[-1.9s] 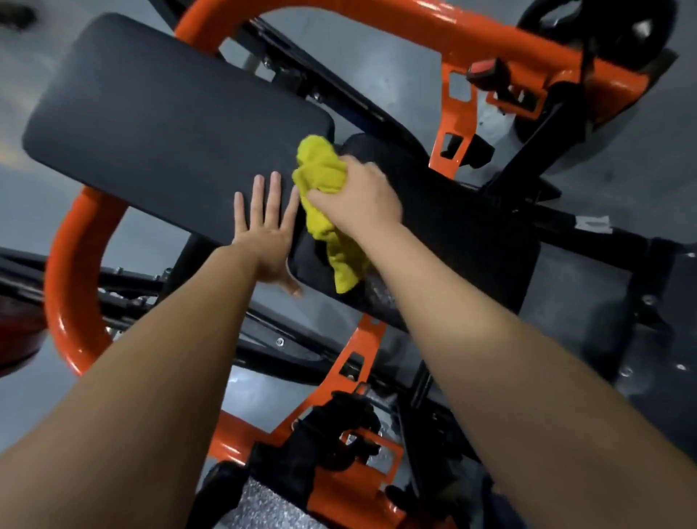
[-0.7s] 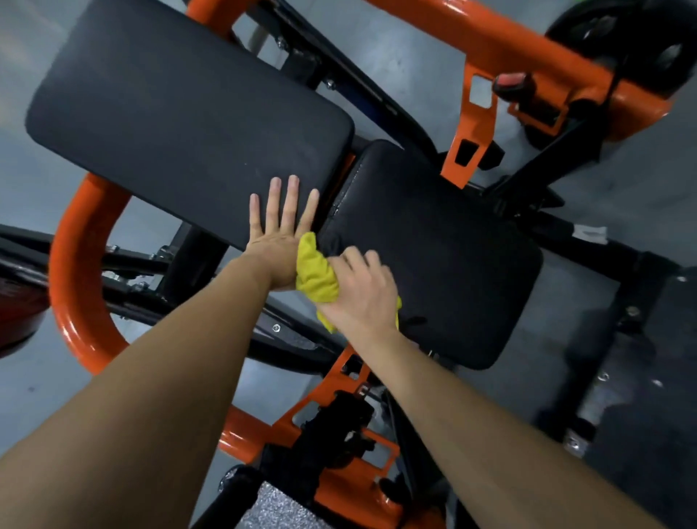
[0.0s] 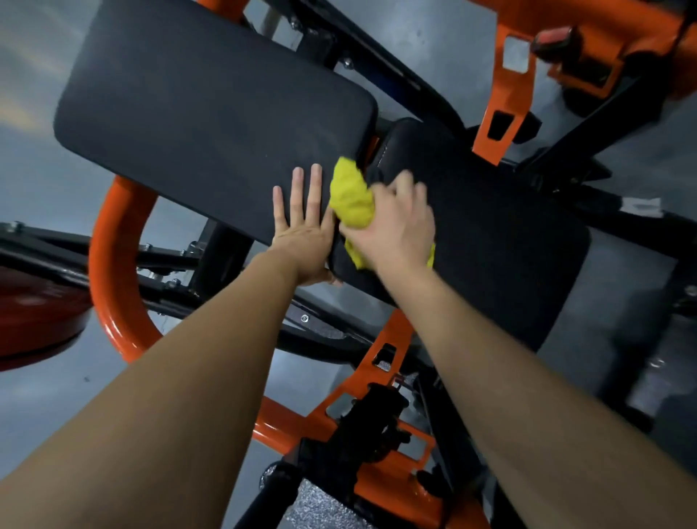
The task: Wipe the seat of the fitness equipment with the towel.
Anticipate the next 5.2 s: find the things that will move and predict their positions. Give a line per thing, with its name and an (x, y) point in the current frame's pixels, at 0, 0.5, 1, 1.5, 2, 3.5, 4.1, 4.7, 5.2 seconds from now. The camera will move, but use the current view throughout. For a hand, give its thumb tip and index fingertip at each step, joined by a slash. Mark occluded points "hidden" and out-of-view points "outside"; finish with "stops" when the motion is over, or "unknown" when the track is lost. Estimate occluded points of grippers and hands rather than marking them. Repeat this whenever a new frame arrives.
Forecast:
yellow towel: (355, 207) (368, 277) (396, 259) (456, 292) (379, 256) (489, 306) (403, 260) (493, 293) (524, 309)
left hand: (346, 283)/(327, 184) (350, 278)/(328, 174) (359, 288)/(332, 178) (358, 286)/(333, 175) (354, 286)/(332, 178) (375, 292)/(379, 225) (373, 264)/(377, 222) (377, 292)/(378, 226) (379, 294)/(376, 224)
right hand: (341, 221)/(372, 209) (357, 280)/(379, 260) (387, 271)/(418, 254) (443, 295)/(481, 288) (366, 266)/(394, 243) (476, 301)/(498, 294) (390, 258)/(410, 253) (502, 270)/(523, 280) (514, 301)/(538, 297)

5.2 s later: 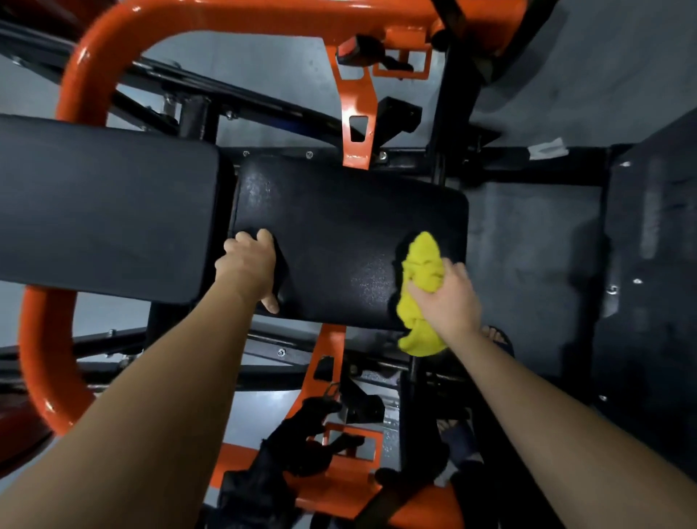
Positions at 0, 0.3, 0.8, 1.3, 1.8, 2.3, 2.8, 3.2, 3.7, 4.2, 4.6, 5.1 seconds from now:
yellow towel: (420, 286) (435, 290) (293, 283) (458, 311) (281, 196) (291, 187) (272, 124) (291, 165) (341, 168) (279, 159) (418, 183) (287, 166)
left hand: (277, 315)/(258, 252) (276, 315)/(258, 253) (279, 310)/(255, 259) (277, 320)/(259, 252) (269, 316)/(261, 249) (299, 276)/(264, 255) (192, 148)/(137, 152) (201, 158)/(147, 162) stops
right hand: (406, 281)/(433, 270) (429, 275)/(449, 279) (284, 300)/(309, 273) (451, 288)/(467, 287) (259, 189)/(286, 165) (286, 194)/(290, 153) (242, 96)/(246, 84) (234, 151)/(259, 161) (289, 149)/(310, 161) (218, 136)/(250, 151) (371, 169)/(393, 175) (237, 135)/(260, 142)

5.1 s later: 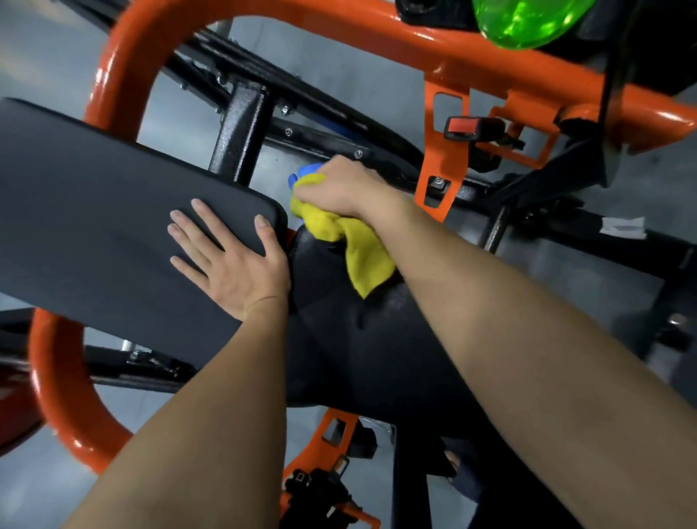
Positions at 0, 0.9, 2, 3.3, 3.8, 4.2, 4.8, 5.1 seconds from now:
yellow towel: (348, 235) (516, 301) (302, 241) (506, 284) (379, 242) (505, 291) (369, 241) (312, 224)
left hand: (253, 220)/(189, 208) (253, 218)/(192, 207) (344, 289)/(232, 215) (354, 290)/(237, 214) stops
right hand: (301, 196)/(322, 192) (498, 258)/(521, 256) (263, 191)/(280, 185) (472, 248)/(486, 257) (358, 210)/(375, 206) (497, 254)/(505, 270) (370, 206)/(370, 209) (297, 184)/(287, 166)

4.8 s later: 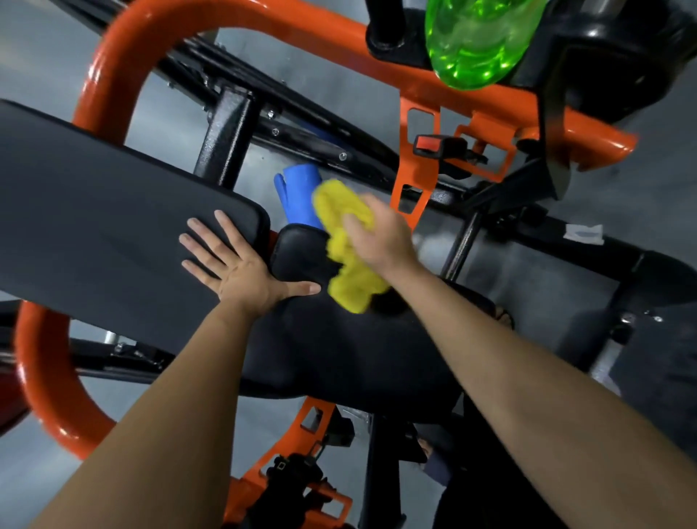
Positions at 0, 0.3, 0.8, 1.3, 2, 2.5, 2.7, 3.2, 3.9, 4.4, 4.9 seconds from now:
yellow towel: (344, 245) (293, 228) (492, 301) (412, 265) (481, 301) (400, 267) (288, 248) (440, 280) (441, 280) (413, 270) (524, 326)
left hand: (330, 285)/(222, 216) (328, 285)/(220, 217) (330, 284)/(222, 216) (330, 284)/(221, 216) (330, 284)/(221, 216) (331, 286)/(219, 216) (330, 284)/(221, 216) (330, 284)/(221, 216) (329, 278)/(221, 217) (327, 283)/(219, 218) (438, 351)/(427, 253)
right hand: (345, 214)/(347, 216) (280, 191)/(270, 174) (492, 272)/(481, 270) (398, 231)/(396, 241) (480, 274)/(471, 277) (389, 234)/(383, 231) (271, 211)/(249, 197) (446, 249)/(439, 255) (437, 235)/(433, 235) (394, 271)/(412, 231) (532, 307)/(534, 289)

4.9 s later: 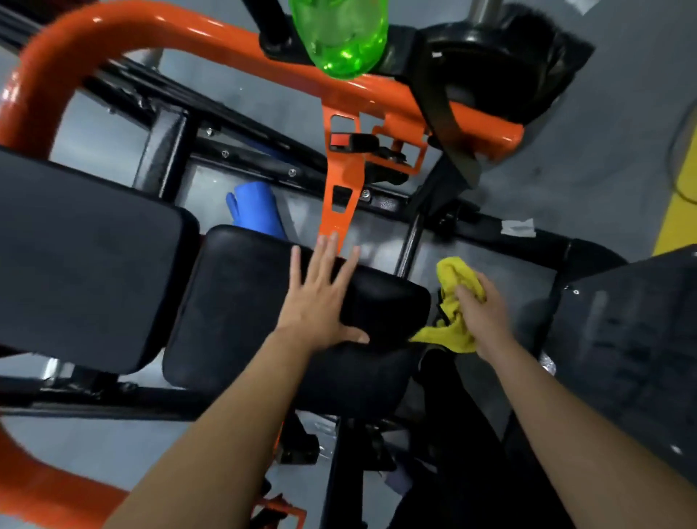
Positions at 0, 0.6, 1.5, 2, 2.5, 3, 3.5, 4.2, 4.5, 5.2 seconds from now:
yellow towel: (454, 308) (433, 337) (432, 312) (421, 383) (431, 300) (424, 377) (428, 321) (438, 319) (416, 286) (436, 307)
left hand: (371, 337)/(351, 242) (361, 336)/(341, 248) (362, 341)/(343, 251) (360, 341)/(342, 250) (362, 341)/(343, 250) (362, 342)/(344, 251) stops
right hand: (459, 288)/(460, 272) (434, 317)/(431, 313) (441, 287)/(441, 277) (426, 356)/(423, 348) (435, 278)/(435, 276) (421, 341)/(418, 334) (439, 291)/(434, 278) (450, 290)/(445, 283) (422, 257)/(412, 248) (450, 281)/(443, 269)

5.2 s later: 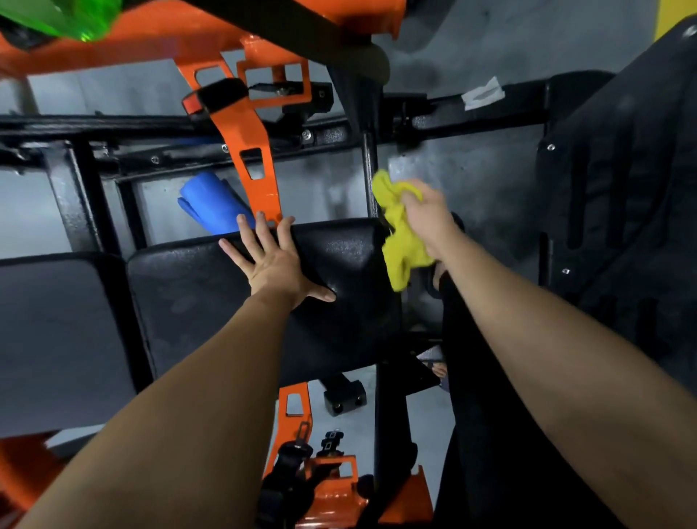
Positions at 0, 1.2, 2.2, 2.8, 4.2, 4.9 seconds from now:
yellow towel: (400, 232) (400, 248) (410, 279) (409, 248) (412, 258) (320, 229)
left hand: (335, 300)/(284, 221) (335, 298)/(284, 220) (328, 242)/(310, 304) (333, 263)/(307, 301) stops
right hand: (403, 199)/(391, 189) (400, 217)/(393, 210) (406, 253)/(401, 255) (390, 214)/(378, 208) (400, 232)/(397, 234) (280, 207)/(275, 204)

